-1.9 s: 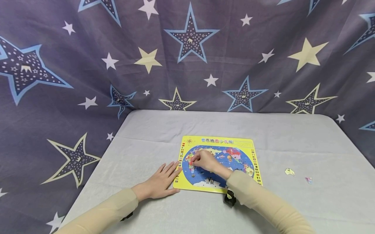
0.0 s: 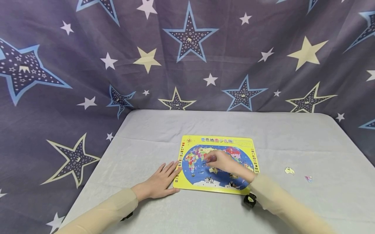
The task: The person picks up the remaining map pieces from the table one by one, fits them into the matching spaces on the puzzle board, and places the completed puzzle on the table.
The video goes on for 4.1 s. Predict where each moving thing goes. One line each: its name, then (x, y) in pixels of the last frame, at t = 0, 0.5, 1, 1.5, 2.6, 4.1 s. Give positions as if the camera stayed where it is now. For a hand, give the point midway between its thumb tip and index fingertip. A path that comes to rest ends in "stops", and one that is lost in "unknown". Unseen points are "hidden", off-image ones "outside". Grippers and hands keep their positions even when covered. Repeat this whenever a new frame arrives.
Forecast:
right hand: (201, 162) (218, 160) (237, 160) (253, 161) (279, 170) (282, 171)

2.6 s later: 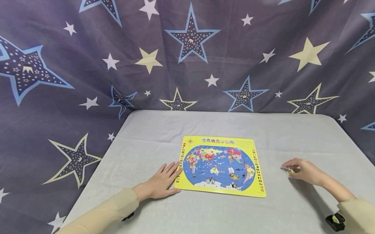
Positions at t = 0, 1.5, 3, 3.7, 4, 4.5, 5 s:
pale yellow Australia puzzle piece: (291, 172) (290, 171) (279, 168) (267, 165) (262, 164) (249, 161) (241, 160)
right hand: (280, 172) (284, 172) (273, 167) (262, 164) (256, 162) (244, 159) (236, 159)

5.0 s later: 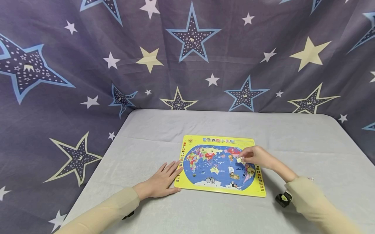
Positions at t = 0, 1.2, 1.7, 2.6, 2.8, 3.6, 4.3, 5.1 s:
pale yellow Australia puzzle piece: (241, 160) (222, 164) (217, 167) (214, 169) stops
right hand: (236, 159) (217, 163) (213, 165) (209, 168) (209, 169) (209, 169) (216, 165) (235, 163)

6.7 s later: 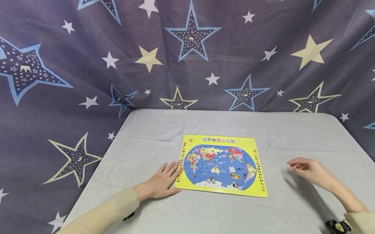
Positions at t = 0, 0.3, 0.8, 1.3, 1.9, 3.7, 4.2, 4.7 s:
pink and blue map puzzle piece: (312, 179) (312, 179) (312, 179) (312, 180) (313, 180) (310, 178) (299, 174) (287, 170)
right hand: (285, 166) (293, 167) (302, 174) (305, 180) (306, 180) (304, 177) (294, 172) (281, 169)

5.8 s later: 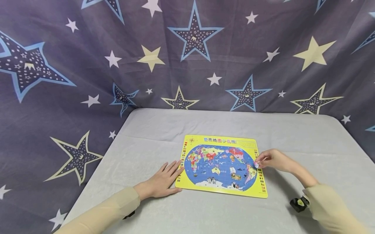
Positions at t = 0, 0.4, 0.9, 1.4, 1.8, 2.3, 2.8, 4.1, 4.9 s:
pink and blue map puzzle piece: (257, 164) (242, 161) (229, 161) (212, 162) (204, 165) (198, 168) (196, 168) stops
right hand: (253, 163) (239, 160) (225, 159) (209, 160) (200, 162) (194, 165) (192, 167) stops

